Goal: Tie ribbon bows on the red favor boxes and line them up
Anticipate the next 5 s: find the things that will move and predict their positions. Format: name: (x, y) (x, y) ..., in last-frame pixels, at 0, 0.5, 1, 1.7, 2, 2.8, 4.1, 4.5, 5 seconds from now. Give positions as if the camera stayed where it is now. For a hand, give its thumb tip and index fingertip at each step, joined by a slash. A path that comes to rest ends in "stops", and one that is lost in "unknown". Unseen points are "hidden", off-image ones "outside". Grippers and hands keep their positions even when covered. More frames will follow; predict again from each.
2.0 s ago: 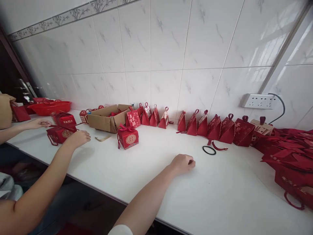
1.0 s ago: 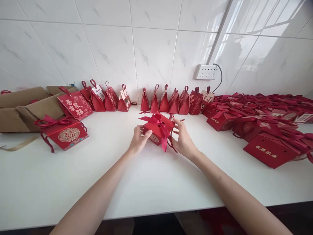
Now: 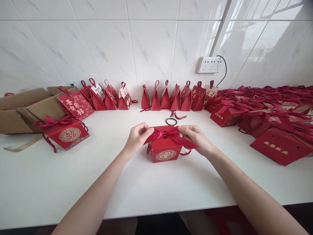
red favor box with gold emblem and ribbon bow: (165, 145) (162, 146) (162, 146) (165, 148) (158, 146) (154, 164) (159, 154) stops
left hand: (154, 129)/(148, 136) (155, 140)/(149, 148) (140, 120)/(145, 126) (153, 130)/(151, 135) (150, 124)/(148, 130) (138, 116)/(144, 131) (107, 115)/(102, 122) (155, 143)/(156, 136) (153, 137)/(139, 144)
right hand: (177, 126)/(185, 140) (170, 149)/(180, 152) (176, 127)/(175, 132) (176, 123)/(182, 133) (174, 132)/(180, 141) (173, 129)/(174, 128) (235, 109)/(238, 129) (173, 143)/(177, 138) (178, 146)/(193, 149)

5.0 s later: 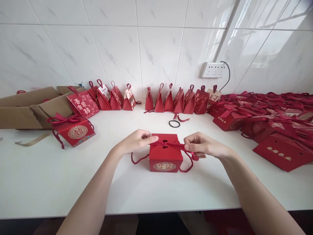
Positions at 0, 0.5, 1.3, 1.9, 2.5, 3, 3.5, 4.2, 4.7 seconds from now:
red favor box with gold emblem and ribbon bow: (165, 153) (165, 154) (171, 162) (166, 162) (168, 164) (168, 165) (172, 167) stops
left hand: (158, 138)/(144, 143) (153, 144)/(141, 147) (163, 144)/(157, 147) (156, 146)/(152, 153) (170, 133)/(169, 135) (167, 148)/(165, 151) (172, 144)/(171, 147) (172, 144)/(170, 136) (167, 143)/(169, 143)
right hand: (183, 147)/(197, 150) (184, 147)/(197, 151) (169, 139)/(167, 145) (166, 143)/(165, 143) (167, 147)/(164, 150) (170, 144)/(168, 145) (173, 141)/(171, 145) (175, 149)/(174, 146) (180, 147)/(180, 151)

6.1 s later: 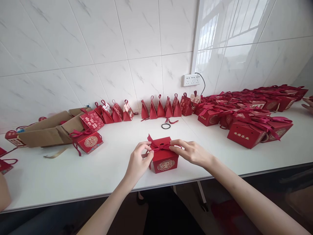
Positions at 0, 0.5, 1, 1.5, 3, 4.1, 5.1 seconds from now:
red favor box with gold emblem and ribbon bow: (163, 156) (163, 160) (167, 162) (159, 158) (159, 158) (162, 156) (166, 163)
left hand: (152, 151)/(151, 154) (152, 150)/(149, 156) (170, 175)/(155, 154) (136, 149)/(136, 151) (145, 136)/(142, 144) (152, 143)/(150, 153) (152, 162)/(146, 171)
right hand: (179, 147)/(170, 147) (183, 147)/(176, 148) (184, 150)/(175, 145) (182, 145)/(183, 159) (168, 137)/(172, 143) (170, 138)/(170, 147) (177, 174)/(169, 143)

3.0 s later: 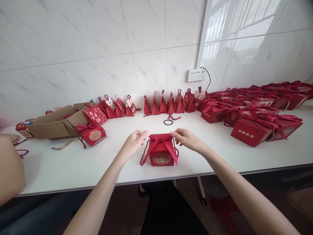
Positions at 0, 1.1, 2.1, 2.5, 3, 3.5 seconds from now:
red favor box with gold emblem and ribbon bow: (161, 151) (163, 150) (167, 157) (167, 160) (169, 157) (169, 156)
left hand: (147, 130)/(144, 139) (154, 138)/(151, 147) (154, 155)/(148, 164) (160, 156)/(151, 163) (160, 154)/(148, 142) (167, 156)/(156, 142)
right hand: (169, 132)/(174, 138) (172, 133)/(171, 142) (178, 168)/(171, 138) (175, 172)/(171, 141) (175, 172)/(176, 139) (181, 165)/(180, 150)

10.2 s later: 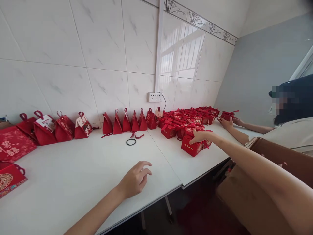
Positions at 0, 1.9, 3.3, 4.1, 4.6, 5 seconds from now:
red favor box with gold emblem and ribbon bow: (9, 179) (117, 155) (114, 153) stops
left hand: (144, 175)/(151, 176) (113, 150)/(111, 148) (109, 152)/(109, 155) (110, 152)/(109, 157) (111, 151)/(109, 154) (122, 157)/(122, 159)

